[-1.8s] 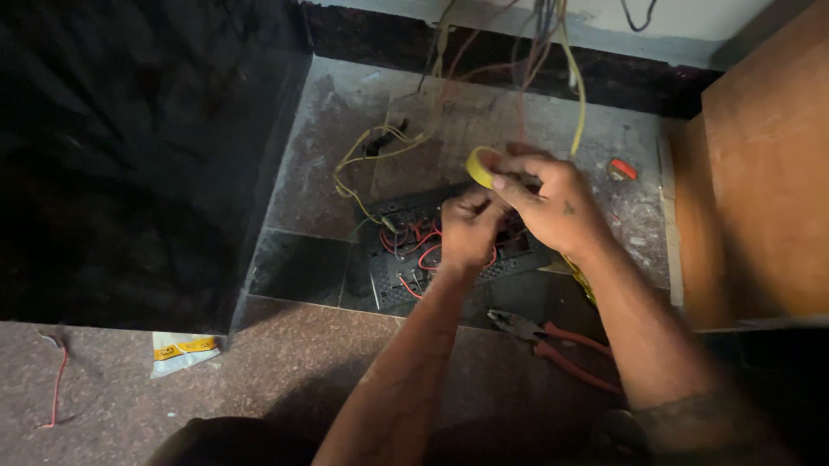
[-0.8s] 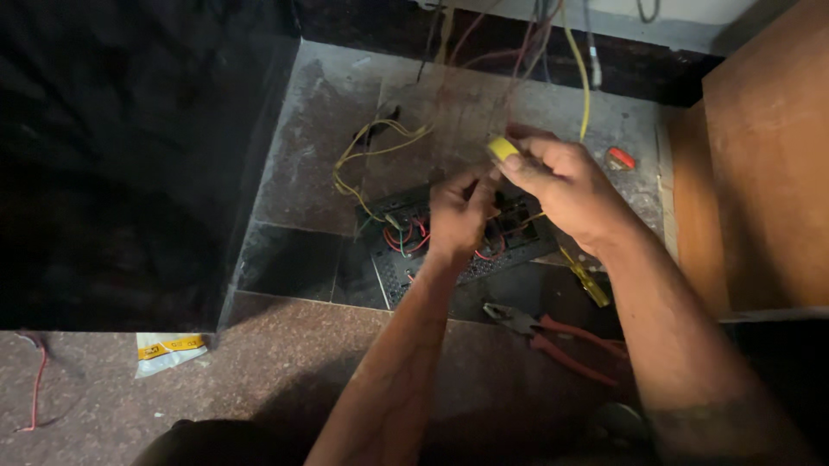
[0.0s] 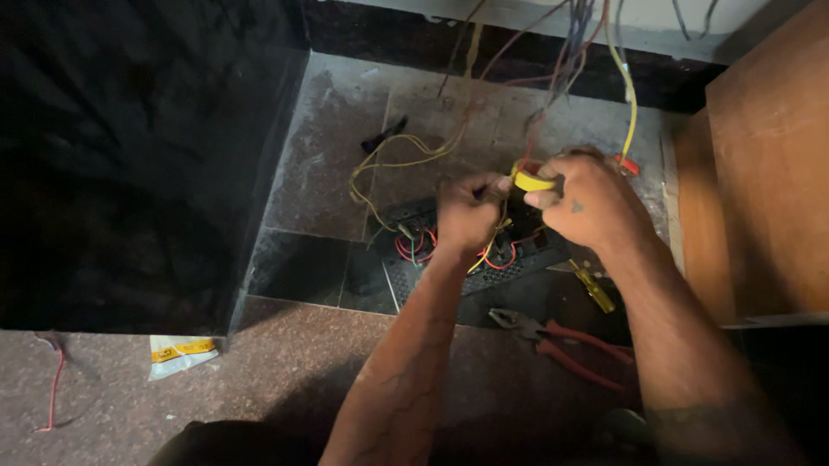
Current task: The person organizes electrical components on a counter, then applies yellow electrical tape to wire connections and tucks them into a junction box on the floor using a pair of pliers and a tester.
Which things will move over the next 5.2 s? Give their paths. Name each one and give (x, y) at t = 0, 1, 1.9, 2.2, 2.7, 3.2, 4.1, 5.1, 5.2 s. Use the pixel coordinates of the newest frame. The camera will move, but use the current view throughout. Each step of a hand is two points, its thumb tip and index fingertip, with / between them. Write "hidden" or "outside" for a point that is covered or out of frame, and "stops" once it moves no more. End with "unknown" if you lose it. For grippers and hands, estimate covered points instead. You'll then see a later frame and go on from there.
yellow electrical tape roll: (534, 177) (499, 159) (503, 155) (503, 161) (536, 175) (508, 229) (457, 328) (439, 320) (439, 320)
thick red wire: (531, 136) (526, 119) (541, 109) (525, 121) (539, 129) (536, 137) (504, 119) (503, 133) (503, 133)
left hand: (505, 182)/(509, 182) (507, 176)/(517, 192) (516, 185)/(517, 190) (510, 172)/(515, 195) (514, 172)/(519, 172) (509, 183)/(520, 192) (506, 161)/(506, 159) (403, 219)/(375, 207) (397, 237)/(369, 234)
right hand: (529, 197)/(543, 174) (536, 174)/(528, 139) (515, 157)/(508, 154) (530, 172)/(529, 143) (515, 206)/(544, 191) (497, 179)/(528, 204) (458, 353)/(476, 330) (528, 259)/(529, 251) (542, 255)/(547, 250)

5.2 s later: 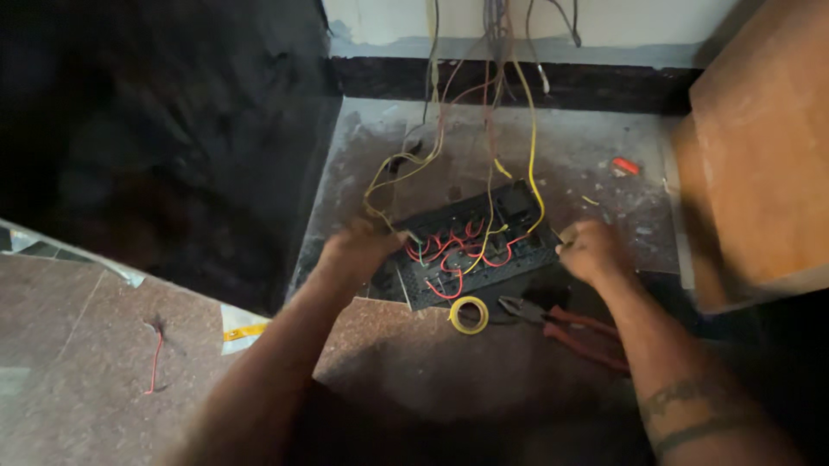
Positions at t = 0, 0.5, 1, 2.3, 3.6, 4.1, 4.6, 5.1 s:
black switchboard with red wiring: (469, 245) (467, 248) (464, 253) (444, 254) stops
short yellow wire scrap: hidden hidden hidden (562, 250) hidden (591, 241) stops
left hand: (409, 233)/(389, 235) (406, 243)/(382, 231) (401, 242)/(378, 226) (409, 246)/(391, 241) (374, 189)/(356, 178) (368, 162)/(365, 157) (446, 234)/(430, 207) (415, 226)/(406, 193)
right hand: (554, 247)/(560, 243) (545, 264)/(545, 258) (525, 285)/(522, 286) (578, 250)/(577, 245) (531, 271)/(541, 262) (512, 297)/(523, 273) (473, 277)/(466, 273) (443, 282)/(435, 276)

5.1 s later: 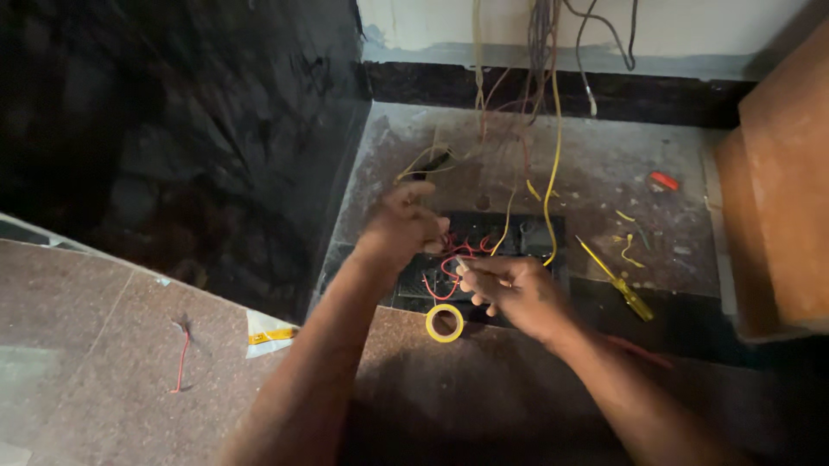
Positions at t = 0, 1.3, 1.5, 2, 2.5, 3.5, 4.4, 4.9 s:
long black wire: hidden (361, 45) (407, 55) (406, 30) (386, 9) outside stops
bundle of multicolored wires: (541, 45) (541, 45) (541, 45) (541, 45) (541, 45) (508, 76) (505, 56) (506, 52)
thick red wire: (526, 149) (526, 149) (526, 149) hidden hidden hidden (538, 69) (574, 35)
left hand: (443, 222)/(434, 190) (332, 128)/(333, 143) (343, 132)/(346, 131) (365, 142)/(369, 141) (359, 135)/(364, 140) (518, 112)/(502, 90) (523, 73)/(525, 84) (521, 73)/(527, 72)
right hand: (469, 277)/(461, 272) (492, 282)/(496, 276) (490, 276)/(494, 271) (478, 128)/(476, 124) (495, 74)/(477, 90) (491, 226)/(474, 214) (535, 102)/(540, 85) (594, 58)/(579, 60)

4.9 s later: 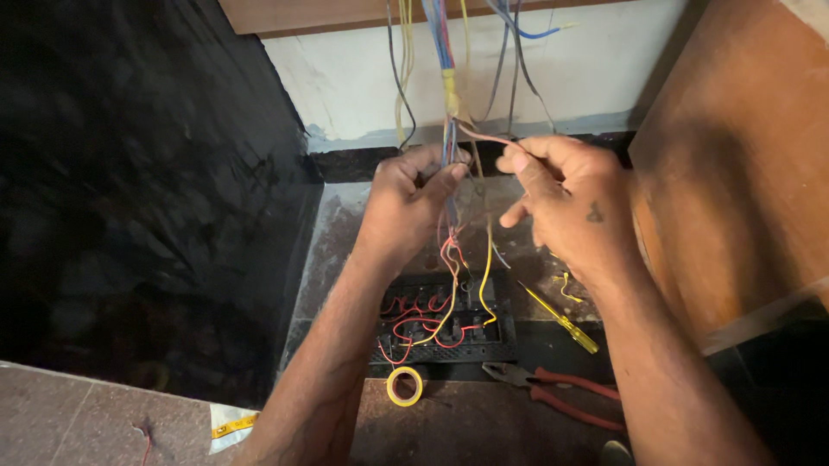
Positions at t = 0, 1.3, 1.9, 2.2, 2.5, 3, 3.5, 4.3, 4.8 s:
bundle of multicolored wires: (452, 149) (476, 163) (487, 157) stops
thick red wire: (499, 140) (514, 155) (517, 155) (590, 140) (520, 192) (689, 85) (561, 156) (532, 210) (504, 236)
thin red wire: (444, 252) (437, 256) (289, 258) (430, 187) (432, 221) (458, 205) (427, 221) (420, 235) (405, 252)
thin yellow lead wire: (453, 295) (453, 295) (453, 295) (453, 295) (453, 295) (453, 295) (453, 295) (469, 305) (478, 329)
left hand: (462, 169)/(468, 167) (481, 169)/(501, 160) (406, 152)/(408, 150) (399, 225)/(406, 221) (419, 287)/(420, 284) (411, 288)/(410, 283) (418, 287)/(412, 281) (435, 295)/(431, 289) (426, 285)/(425, 291)
right hand: (515, 157)/(506, 157) (491, 182)/(496, 165) (532, 168)/(528, 181) (625, 144)/(586, 154) (554, 219)/(521, 208) (682, 127)/(668, 119) (540, 199)/(550, 203) (471, 290)/(489, 297) (482, 308)/(483, 308)

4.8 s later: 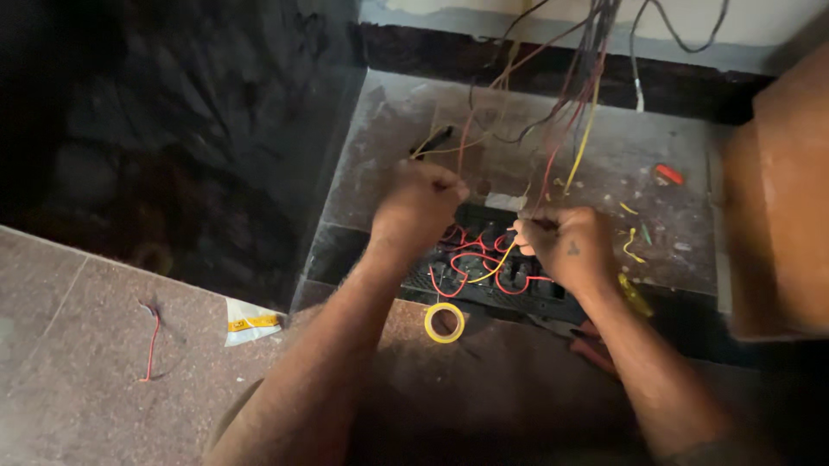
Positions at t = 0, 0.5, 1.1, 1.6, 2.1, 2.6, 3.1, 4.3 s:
thick red wire: (560, 142) (552, 134) (534, 141) (523, 145) (524, 149) (524, 150) (527, 142) (522, 131)
thin red wire: (464, 145) (463, 147) (456, 162) (451, 163) (450, 162) (453, 165) (459, 170) (461, 162)
thin yellow lead wire: (512, 246) (507, 230) (501, 237) (497, 242) (499, 242) (496, 241) (494, 239) (490, 235)
left hand: (464, 191)/(461, 197) (468, 196)/(461, 197) (470, 197)/(462, 202) (469, 197)/(459, 202) (465, 197)/(456, 204) (466, 200)/(457, 204) (455, 219)/(443, 216) (460, 212)/(448, 208)
right hand: (521, 224)/(520, 224) (526, 220)/(524, 214) (508, 218)/(508, 216) (501, 223)/(503, 212) (503, 221)/(507, 215) (504, 218)/(505, 213) (507, 219)/(506, 219) (500, 210)/(501, 208)

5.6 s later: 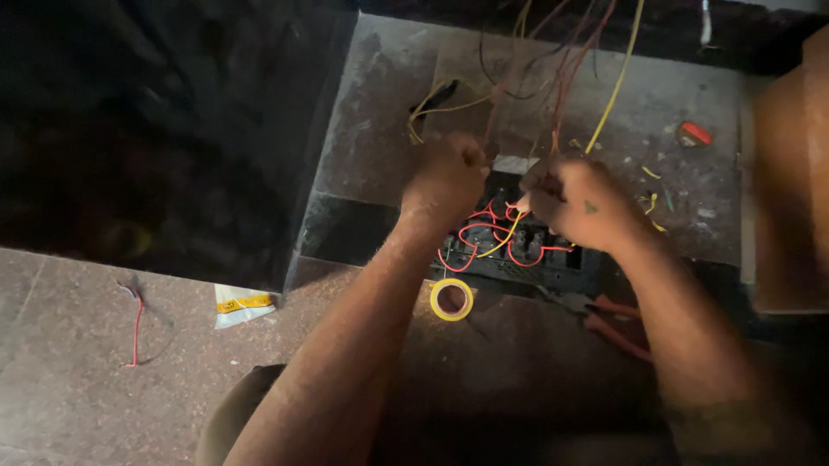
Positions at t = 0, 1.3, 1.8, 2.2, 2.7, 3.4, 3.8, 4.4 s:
thick red wire: (565, 93) (649, 43) (649, 43) (649, 43) (649, 43) (607, 108) (605, 112) (595, 113)
thin red wire: (492, 116) (551, 43) (551, 43) (584, 12) (521, 118) hidden hidden hidden
thin yellow lead wire: (521, 215) (568, 192) (568, 192) (568, 192) (568, 192) (542, 242) stops
left hand: (486, 168)/(479, 165) (516, 123)/(511, 92) (506, 101)/(506, 93) (554, 50)/(548, 46) (499, 192)/(492, 185) (523, 178)/(507, 195) (520, 183)/(507, 196) (517, 177)/(503, 192)
right hand: (529, 201)/(531, 191) (550, 295)/(550, 269) (550, 305)/(545, 262) (548, 303)/(544, 268) (562, 269)/(567, 246) (545, 238)/(547, 230) (540, 224)/(546, 221) (536, 228)/(540, 225)

